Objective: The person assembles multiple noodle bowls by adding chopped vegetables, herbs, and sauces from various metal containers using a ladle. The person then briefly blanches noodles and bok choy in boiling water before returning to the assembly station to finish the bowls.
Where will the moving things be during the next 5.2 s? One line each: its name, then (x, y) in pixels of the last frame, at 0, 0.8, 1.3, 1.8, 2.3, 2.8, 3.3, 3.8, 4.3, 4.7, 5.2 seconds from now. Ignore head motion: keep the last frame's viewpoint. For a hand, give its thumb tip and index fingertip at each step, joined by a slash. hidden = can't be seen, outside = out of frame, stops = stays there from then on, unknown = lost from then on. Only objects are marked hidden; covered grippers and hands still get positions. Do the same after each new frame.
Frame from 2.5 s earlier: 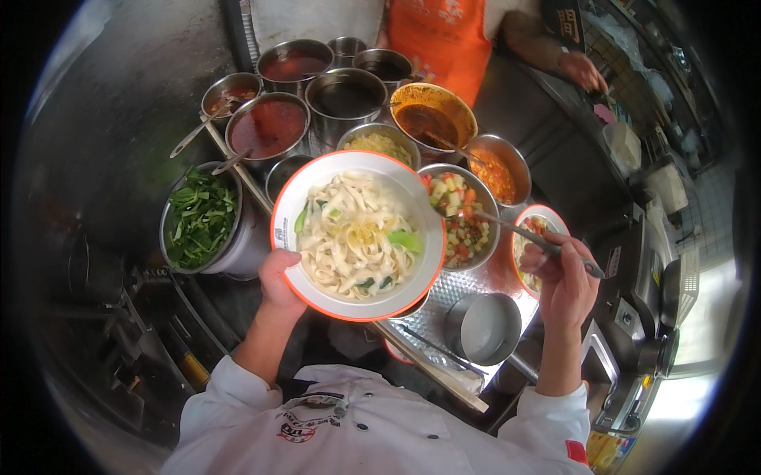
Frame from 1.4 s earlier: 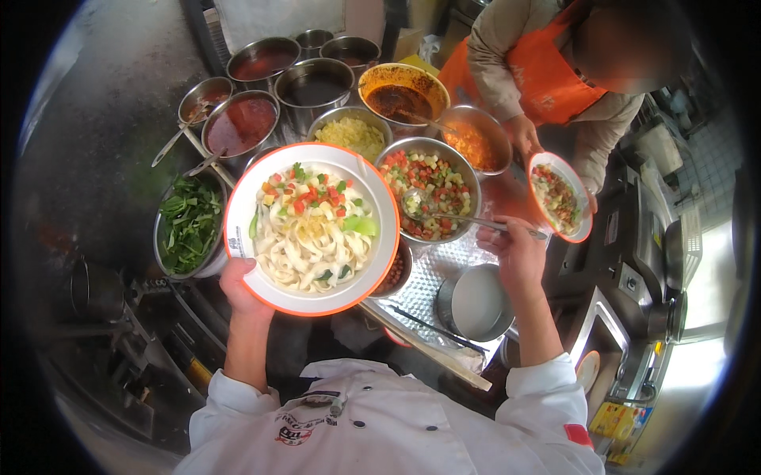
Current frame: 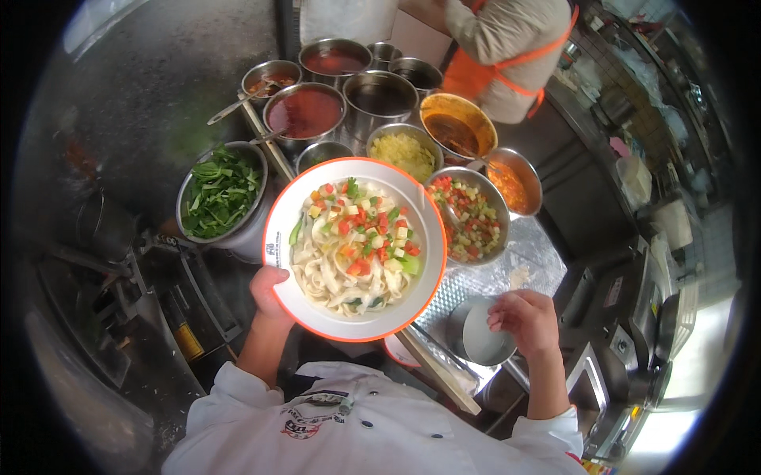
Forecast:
orange-rimmed bowl of noodles with toppings: (354, 248) (351, 257) (335, 248) (336, 259) (349, 259) (378, 252) (363, 263) (383, 250) (382, 267) (400, 282) (403, 279)
pinch of chopped scallions: hidden hidden hidden (433, 214) (406, 217) hidden hidden hidden hidden hidden hidden
pinch of cilantro: hidden hidden hidden hidden hidden hidden (428, 135) (347, 246) hidden hidden hidden
left hand: (278, 271)/(309, 231) (272, 283)/(303, 242) (263, 297)/(281, 251) (279, 317)/(285, 268) (301, 315)/(303, 265) (353, 284)/(329, 226) (325, 314)/(317, 260) (337, 300)/(336, 240) (316, 329)/(324, 276) (335, 345)/(342, 284) (337, 335)/(347, 281)
right hand: (505, 287)/(492, 296) (493, 190)/(492, 167) (481, 143)/(480, 151) (441, 235)/(429, 212) (403, 237)/(394, 229) (414, 141)/(418, 140) (429, 147)/(425, 137) (390, 229)/(377, 209) (510, 283)/(507, 264) (509, 282)/(507, 276) (504, 285)/(506, 276)

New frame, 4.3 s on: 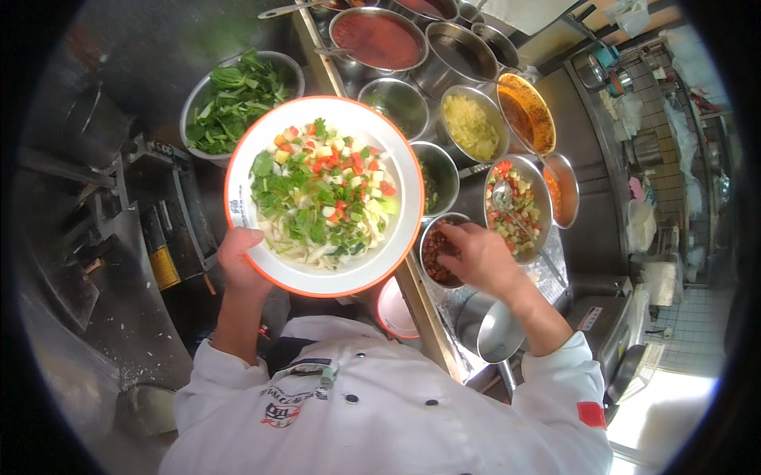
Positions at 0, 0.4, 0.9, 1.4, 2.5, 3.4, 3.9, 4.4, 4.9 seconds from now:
orange-rimmed bowl of noodles with toppings: (325, 196) (336, 213) (339, 210) (336, 203) outside outside outside outside outside
long-handled meat sauce ladle: hidden hidden hidden hidden (439, 1) (442, 18) (441, 16) outside outside
left hand: (250, 233)/(273, 192) (260, 250)/(286, 203) (266, 244)/(291, 200) (264, 235)/(289, 195) (194, 11)/outside outside outside outside outside
right hand: (446, 255)/(448, 235) (447, 255)/(447, 249) (439, 252)/(443, 246) (429, 257)/(433, 253) (458, 7)/(459, 8) (471, 13)/(461, 19) (496, 23)/(482, 24) outside outside

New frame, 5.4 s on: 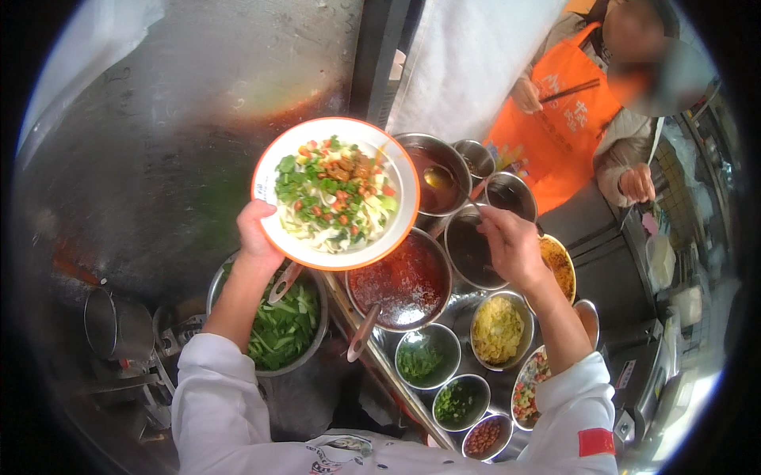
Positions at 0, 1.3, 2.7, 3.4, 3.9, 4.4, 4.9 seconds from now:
orange-rimmed bowl of noodles with toppings: (335, 194) (326, 198) (334, 203) (367, 207) outside outside outside
long-handled meat sauce ladle: (461, 196) (460, 187) (468, 167) hidden hidden hidden hidden
wire strainer with wooden handle: hidden hidden hidden (209, 412) (212, 352) (186, 301) hidden
left hand: (269, 206)/(296, 177) (261, 213)/(281, 180) (265, 215)/(290, 190) (326, 250)/(327, 240) outside unknown
right hand: (487, 221)/(485, 208) (504, 192)/(490, 190) (523, 172)/(509, 173) (426, 114)/(425, 123) (249, 349)/(219, 332) (218, 296)/(200, 277) (119, 449)/(115, 448)

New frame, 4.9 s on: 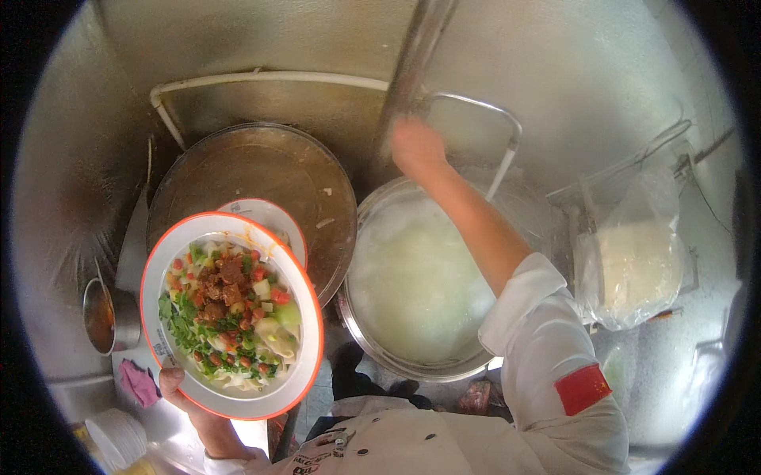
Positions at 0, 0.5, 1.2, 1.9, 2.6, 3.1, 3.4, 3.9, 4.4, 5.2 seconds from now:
orange-rimmed bowl of noodles with toppings: (231, 315) (231, 305) (262, 277) (581, 416) (596, 443) (596, 445) (597, 445) (597, 445) (594, 454) (587, 468)
metal faucet handle: (404, 123) (431, 126) hidden hidden hidden hidden hidden hidden hidden hidden
left hand: (177, 371)/(188, 322) (172, 356)/(190, 312) (217, 302)/(240, 254) (592, 401)/(598, 389) (610, 420)/(607, 422) (615, 423)/(613, 424) unknown
right hand: (401, 142)/(401, 137) (433, 127)/(435, 122) (528, 394)/(536, 383) outside outside outside outside outside outside outside

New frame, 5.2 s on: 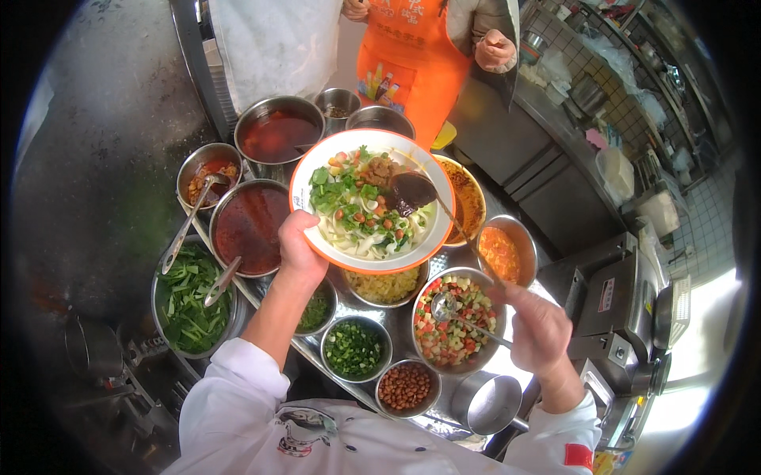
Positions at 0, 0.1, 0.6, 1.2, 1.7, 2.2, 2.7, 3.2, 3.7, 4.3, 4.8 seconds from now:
orange-rimmed bowl of noodles with toppings: (372, 202) (372, 202) (366, 203) (353, 204) (289, 199) (224, 190) (221, 182) (226, 179) (258, 166) (317, 77) (355, 31)
long-handled chili oil ladle: (449, 216) (454, 220) (444, 239) (460, 212) (450, 234) (430, 236) (401, 240) (354, 246) (354, 246) hidden hidden
long-handled dark sauce ladle: hidden hidden hidden hidden hidden (370, 206) (370, 199) (372, 182) (289, 159) (364, 208) (388, 217)
left hand: (310, 215)/(329, 189) (310, 214)/(329, 188) (297, 219)/(319, 188) (289, 222)/(309, 192) (230, 228)/(248, 188) (168, 218)/(186, 183) (169, 207)/(185, 177) (180, 202)/(195, 177) (207, 183)/(228, 165) (265, 77)/(294, 80) (326, 17)/(346, 34)
right hand: (519, 310)/(511, 286) (508, 320)/(502, 298) (474, 329)/(473, 315) (544, 271)/(524, 255) (512, 246)/(503, 243) (392, 202)/(394, 200) (423, 192)/(409, 197) (453, 168)/(434, 175) (385, 230)/(372, 206) (406, 214)/(398, 215) (415, 214)/(422, 219)

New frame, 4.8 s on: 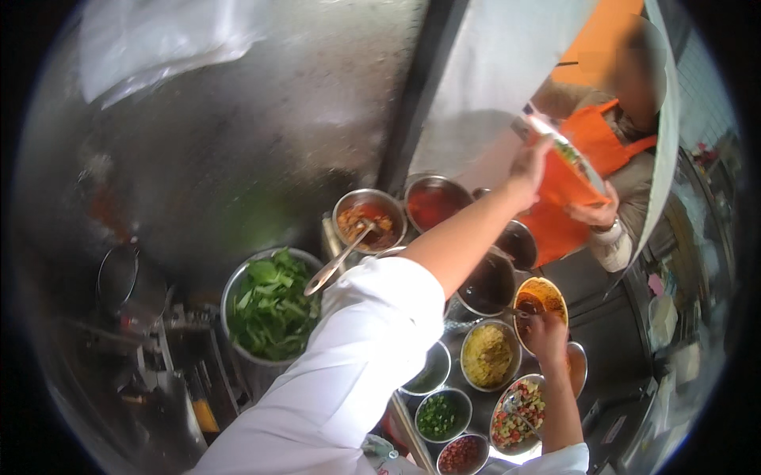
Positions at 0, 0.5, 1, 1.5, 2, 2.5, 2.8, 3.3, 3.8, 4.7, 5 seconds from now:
left hand: (555, 145)/(550, 157) (272, 469)/(278, 473) unknown
right hand: (536, 317)/(537, 321) (374, 396)/(384, 399) outside/(148, 463) outside/(154, 472) outside outside outside unknown

